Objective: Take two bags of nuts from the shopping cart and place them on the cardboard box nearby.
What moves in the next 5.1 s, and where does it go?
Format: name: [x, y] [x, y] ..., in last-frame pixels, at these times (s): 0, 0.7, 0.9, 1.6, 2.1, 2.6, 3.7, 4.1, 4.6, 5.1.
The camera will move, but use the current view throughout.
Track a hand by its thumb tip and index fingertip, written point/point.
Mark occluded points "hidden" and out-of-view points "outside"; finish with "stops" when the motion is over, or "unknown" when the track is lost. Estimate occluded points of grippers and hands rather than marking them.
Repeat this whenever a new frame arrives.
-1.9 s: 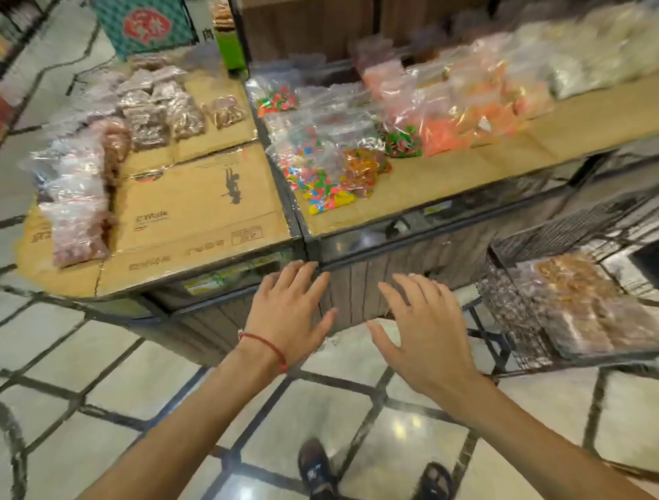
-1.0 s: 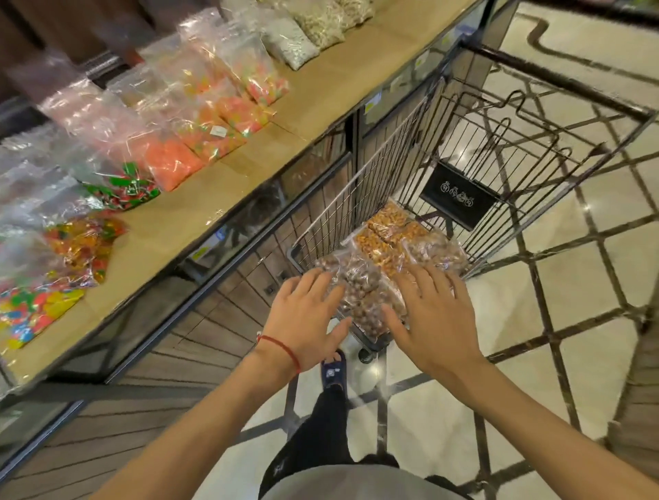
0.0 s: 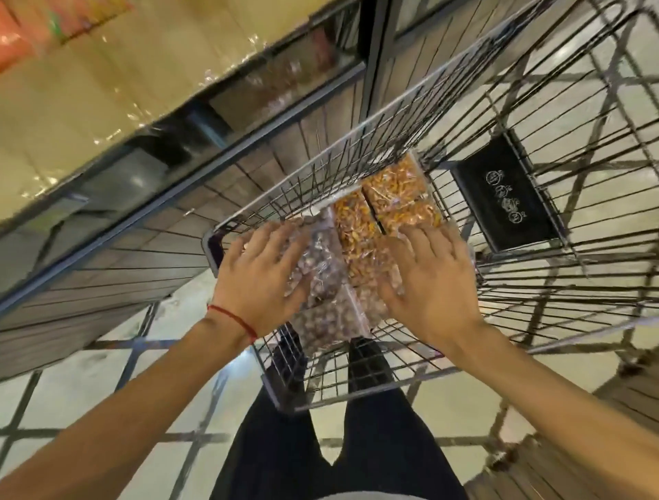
clear zip bag of round brown nuts: [321, 256] [318, 253] [317, 250] [326, 262] [366, 267] [370, 276] [384, 275] [384, 276] [380, 279] [342, 321]
clear zip bag of round brown nuts: hidden [275, 261] [275, 261] [275, 261] [282, 267] [287, 273] [299, 268] [305, 271] [295, 277] [213, 344]
left hand: [308, 275]/[299, 237] [298, 291]/[286, 269] [294, 295]/[283, 279] [293, 303]/[286, 289] [301, 296]/[290, 280] [306, 293]/[281, 292] [316, 275]/[293, 283] [322, 270]/[306, 270] [319, 279]/[295, 268] [246, 336]/[238, 316]
right hand: [383, 270]/[397, 245] [329, 252]/[341, 243] [316, 254]/[328, 244] [322, 264]/[331, 259] [363, 250]/[355, 250] [362, 268]/[355, 270] [375, 270]/[373, 273] [372, 270]/[367, 271] [369, 274]/[365, 281] [327, 339]/[327, 315]

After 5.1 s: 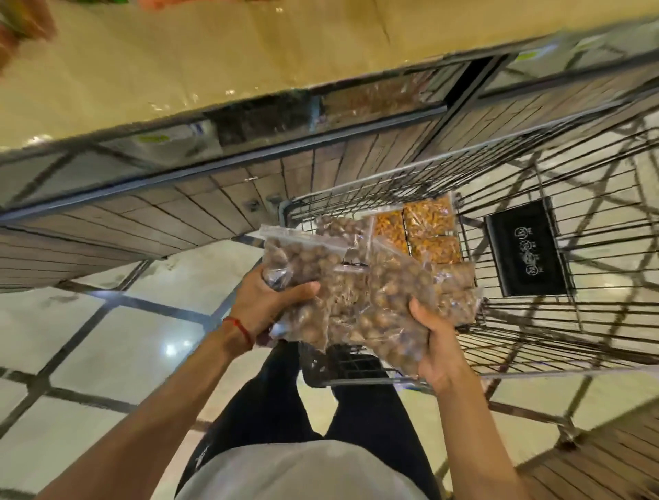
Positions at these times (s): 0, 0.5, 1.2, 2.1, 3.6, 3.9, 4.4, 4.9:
clear zip bag of round brown nuts: [393, 306] [318, 442] outside outside hidden outside outside outside
clear zip bag of round brown nuts: [304, 286] [207, 416] outside outside outside outside outside outside
left hand: [312, 294]/[305, 275] [223, 408]/[218, 383] outside outside outside outside outside outside
right hand: [403, 309]/[383, 297] [326, 382]/[322, 396] outside/[87, 434] outside outside outside outside outside

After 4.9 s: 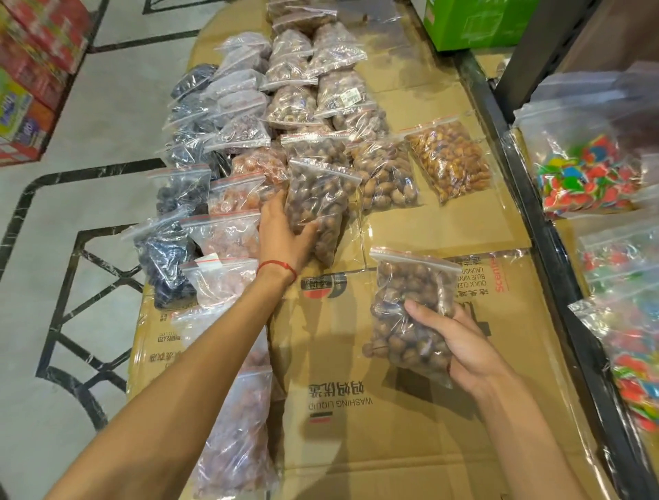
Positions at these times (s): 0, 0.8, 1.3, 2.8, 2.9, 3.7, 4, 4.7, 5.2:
clear zip bag of round brown nuts: [413, 314] [348, 273] [322, 252] [329, 330] [329, 330] hidden hidden hidden hidden
clear zip bag of round brown nuts: [319, 208] [316, 190] [316, 190] [316, 190] [316, 190] hidden hidden hidden hidden
left hand: [319, 218]/[287, 194] [308, 358]/[283, 319] [309, 367]/[283, 332] outside/[478, 467] outside outside outside outside outside
right hand: [402, 308]/[399, 297] [346, 262]/[346, 257] [319, 236]/[333, 227] outside outside outside unknown

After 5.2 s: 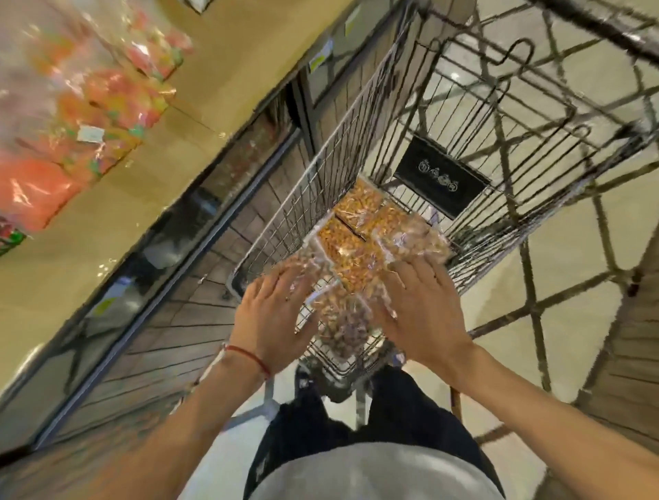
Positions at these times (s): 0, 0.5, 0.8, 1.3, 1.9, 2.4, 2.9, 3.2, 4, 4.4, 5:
clear zip bag of round brown nuts: [345, 325] [345, 325] [345, 325] [358, 323] [352, 319] [340, 297] [306, 291] [263, 301] [237, 308] stops
clear zip bag of round brown nuts: [304, 264] [304, 264] [304, 264] [304, 264] [304, 264] [304, 264] [304, 264] [304, 264] [299, 265] [302, 267] [321, 286]
left hand: [319, 308]/[309, 274] [325, 301]/[314, 279] [343, 304]/[332, 287] [362, 335]/[340, 316] [345, 331]/[343, 321] [334, 297]/[340, 296] [305, 286]/[309, 286] [271, 292]/[262, 292] [237, 298]/[236, 299] stops
right hand: [380, 293]/[393, 275] [366, 273]/[378, 262] [374, 275]/[388, 268] [382, 274]/[389, 259] [382, 274]/[387, 262] [376, 264]/[380, 255] [356, 264]/[358, 257] [334, 273]/[330, 264] [303, 268]/[303, 267] [299, 263]/[303, 270] [316, 273]/[317, 279]

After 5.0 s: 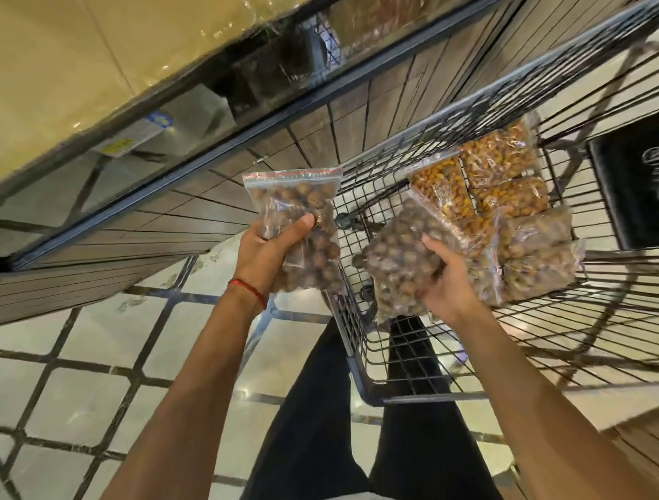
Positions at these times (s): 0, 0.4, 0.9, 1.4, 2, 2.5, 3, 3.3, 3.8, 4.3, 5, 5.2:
clear zip bag of round brown nuts: [299, 232] [291, 257] [253, 393] outside outside outside outside outside outside outside outside outside
clear zip bag of round brown nuts: [410, 253] [421, 287] [398, 375] outside outside outside outside outside outside outside outside outside
left hand: [312, 223]/[304, 217] [304, 257]/[291, 244] [248, 456]/[235, 394] outside outside outside outside outside outside outside outside outside
right hand: [418, 237]/[406, 239] [431, 283]/[418, 279] [388, 429]/[369, 379] outside outside outside outside outside outside outside outside outside

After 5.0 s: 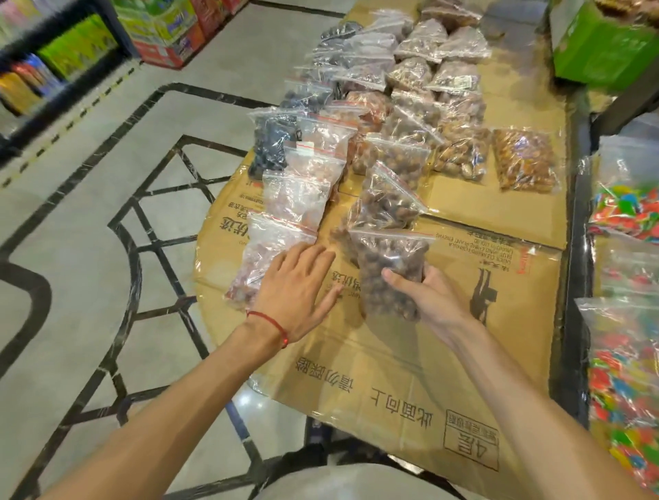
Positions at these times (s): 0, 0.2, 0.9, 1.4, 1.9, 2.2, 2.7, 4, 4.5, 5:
clear zip bag of round brown nuts: [391, 272] [377, 256] [374, 255] [366, 242] [366, 242] [366, 242] hidden hidden hidden hidden
left hand: [339, 284]/[326, 255] [328, 287]/[315, 258] [334, 287]/[326, 263] [385, 321]/[387, 286] [508, 493]/[513, 429] outside outside outside outside outside
right hand: [381, 275]/[386, 262] [369, 254]/[375, 246] [388, 264]/[408, 245] [423, 341]/[452, 315] outside outside outside outside outside outside

